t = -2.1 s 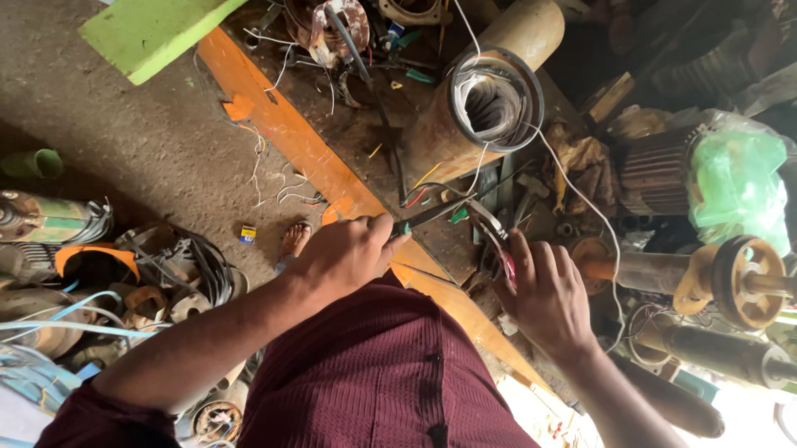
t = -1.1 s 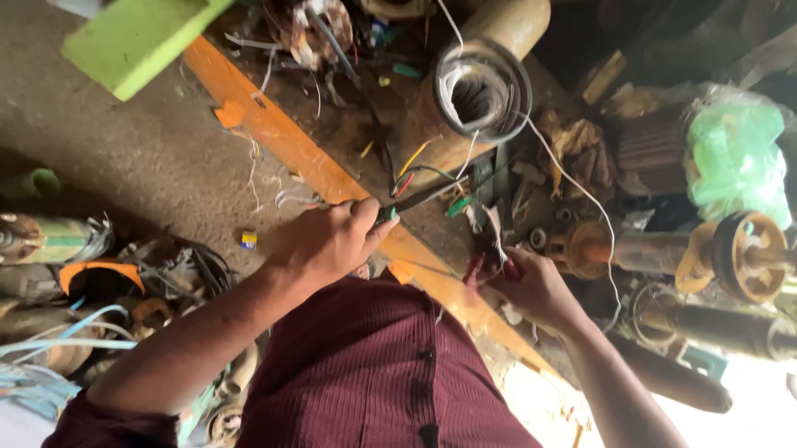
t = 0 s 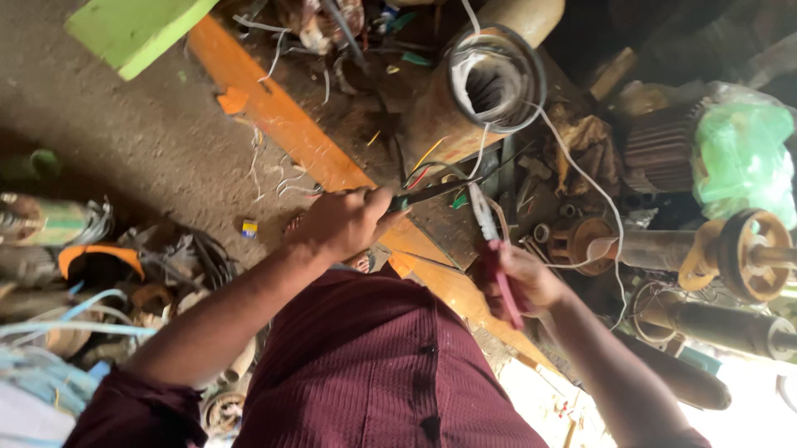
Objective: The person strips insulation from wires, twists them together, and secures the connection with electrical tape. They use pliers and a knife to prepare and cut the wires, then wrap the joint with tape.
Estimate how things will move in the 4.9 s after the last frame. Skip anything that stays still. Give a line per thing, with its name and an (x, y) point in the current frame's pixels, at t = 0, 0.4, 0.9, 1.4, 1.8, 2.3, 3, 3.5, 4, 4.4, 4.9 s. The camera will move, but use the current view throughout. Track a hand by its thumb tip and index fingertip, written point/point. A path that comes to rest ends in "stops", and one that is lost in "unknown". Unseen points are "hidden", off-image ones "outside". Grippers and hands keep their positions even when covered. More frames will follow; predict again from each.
green-handled long-nose pliers: (416, 197) (375, 223) (480, 242) (515, 248) (426, 218) (421, 168) (415, 238) (444, 289) (513, 242) (494, 231) (510, 235)
red-handled pliers: (497, 259) (489, 263) (496, 216) stops
white motor lead wire: (481, 151) (481, 151) (476, 154) (454, 138) (459, 137) (459, 142) (469, 160) (469, 160) (472, 147) stops
black cable with coloured wire ends: (402, 174) (402, 174) (402, 174) (382, 138) (397, 148) (402, 144) (408, 164) (413, 180) stops
left hand: (402, 212)/(381, 201) (371, 237)/(357, 230) (482, 211)/(478, 193) (410, 169)/(406, 167) (406, 169)/(407, 163) (400, 163)/(402, 158) (420, 176)/(423, 149) (392, 89)/(390, 76) (448, 192)/(472, 164) (464, 199)/(456, 186) (438, 183)/(436, 184)
right hand: (497, 250)/(482, 262) (480, 255)/(470, 254) (462, 255)/(470, 229) (514, 268)/(502, 238) (419, 244)/(432, 204) (434, 200)/(439, 165) (406, 255)/(408, 245) (443, 299)/(447, 283) (506, 246)/(526, 239) (481, 238)/(497, 229) (511, 237)/(497, 229)

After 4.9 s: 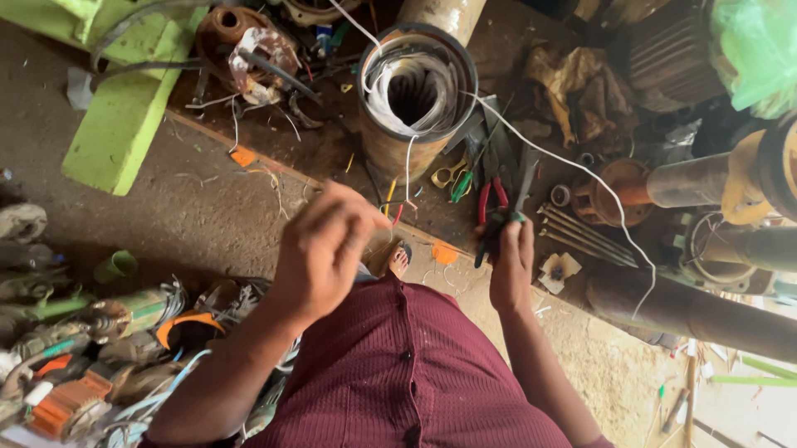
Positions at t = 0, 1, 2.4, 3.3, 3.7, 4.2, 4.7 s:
green-handled long-nose pliers: (513, 217) (357, 260) (360, 238) (315, 238) (322, 156) (335, 136) (349, 115)
red-handled pliers: (491, 189) (495, 181) (478, 252) (515, 221) (498, 209) (505, 225) (505, 225)
left hand: (381, 220)/(381, 220) (343, 285)/(345, 287) (360, 258)/(336, 257) (315, 248)/(302, 255) (325, 169)/(314, 165) (355, 111)/(354, 103) (461, 164)/(446, 127)
right hand: (514, 220)/(499, 214) (482, 202)/(501, 194) (495, 302)/(486, 240) (507, 237)/(527, 226) (490, 224)/(508, 206) (478, 253)/(497, 231) (456, 308)/(466, 306)

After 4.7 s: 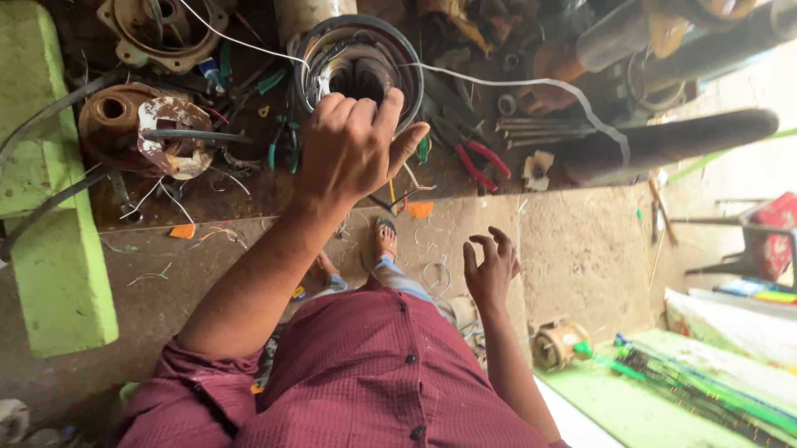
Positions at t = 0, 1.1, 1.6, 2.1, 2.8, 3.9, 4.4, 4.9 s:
black electrical tape roll: hidden hidden hidden hidden (346, 249) (447, 285) (394, 323) (433, 281)
left hand: (426, 126)/(391, 99) (355, 121)/(344, 114) outside (1, 13)/(19, 25) (347, 227)/(353, 225) (442, 323)/(439, 316) (388, 328)/(390, 326) (237, 280)/(249, 248)
right hand: (465, 248)/(472, 240) (460, 238)/(462, 230) (488, 310)/(493, 303) (474, 312)/(481, 304) (388, 255)/(381, 214) (448, 297)/(430, 243) (392, 331)/(378, 304) (459, 326)/(439, 294)

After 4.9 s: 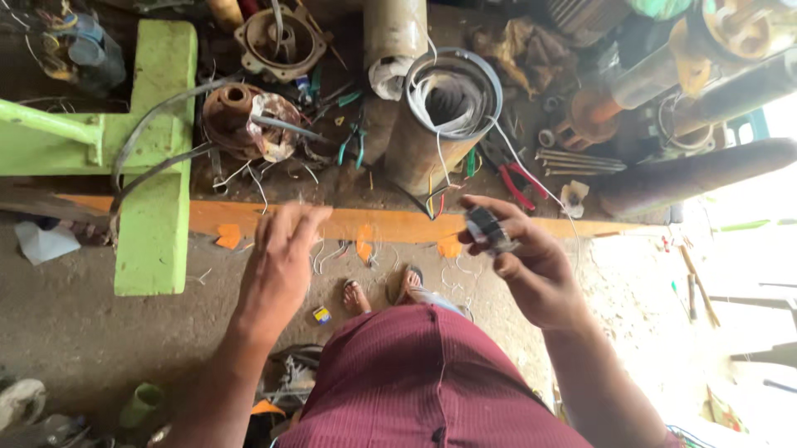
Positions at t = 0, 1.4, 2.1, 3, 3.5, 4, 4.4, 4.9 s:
black electrical tape roll: (487, 230) (429, 227) (429, 236) (414, 249) (468, 231) (415, 253) (420, 260) (419, 260)
left hand: (309, 238)/(326, 209) (412, 243)/(407, 230) (377, 229)/(374, 228) (398, 259)/(394, 239) (265, 232)/(286, 194) (403, 246)/(393, 228) (409, 253)/(396, 235) (412, 259)/(398, 237)
right hand: (509, 265)/(489, 247) (412, 256)/(429, 239) (468, 227)/(421, 212) (432, 261)/(417, 267) (510, 229)/(477, 242) (427, 288)/(416, 274) (431, 282)/(422, 278) (436, 282)/(422, 280)

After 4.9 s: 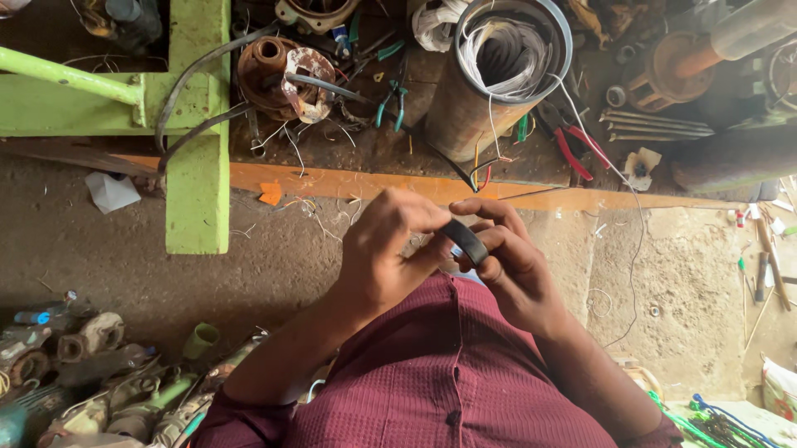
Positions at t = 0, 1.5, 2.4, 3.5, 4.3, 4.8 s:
black electrical tape roll: (463, 243) (477, 258) (499, 203) (573, 167) (570, 187) (587, 194)
left hand: (456, 241)/(442, 217) (474, 282)/(473, 273) (470, 238)/(478, 216) (543, 205)/(556, 175) (525, 197)/(532, 192) (553, 208)/(586, 193)
right hand: (482, 268)/(464, 262) (509, 243)/(474, 254) (477, 228)/(492, 222) (538, 186)/(557, 183) (576, 220)/(603, 202) (563, 233)/(588, 218)

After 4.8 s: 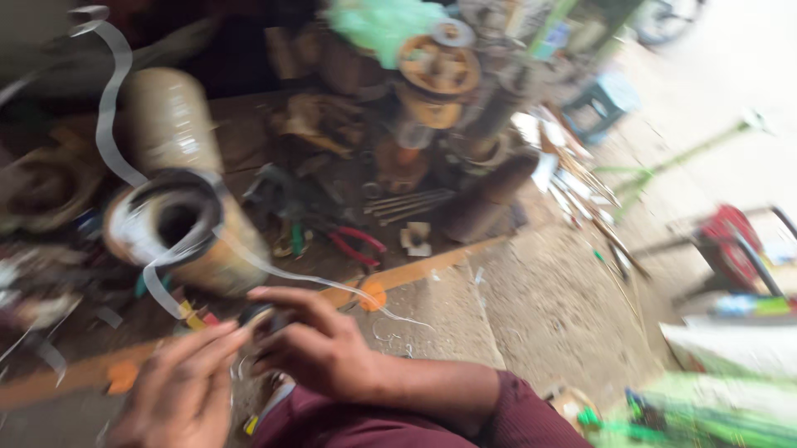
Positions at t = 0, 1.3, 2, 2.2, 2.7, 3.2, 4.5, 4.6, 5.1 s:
black electrical tape roll: (259, 324) (181, 343) (162, 371) (168, 386) (199, 377) (265, 333) (224, 301) (219, 305) (176, 313)
white motor lead wire: (159, 294) (159, 294) (159, 294) (159, 294) (159, 294) (150, 276) (141, 275) (151, 271) (147, 280)
black cable with coloured wire ends: (179, 327) (179, 327) (179, 327) (179, 327) (179, 327) hidden (71, 321) (81, 322) (84, 330)
left hand: (233, 350)/(236, 332) (132, 380)/(140, 354) (127, 411)/(113, 399) (139, 409)/(124, 388) (167, 389)/(163, 377) (197, 319)/(192, 303) (127, 306)/(133, 311) (135, 298)/(147, 313) (139, 333)/(124, 318)
right hand: (254, 370)/(268, 346) (189, 356)/(182, 348) (180, 395)/(183, 383) (166, 417)/(179, 378) (199, 409)/(200, 339) (255, 354)/(263, 304) (220, 326)/(217, 282) (217, 333)/(211, 285) (193, 313)/(186, 313)

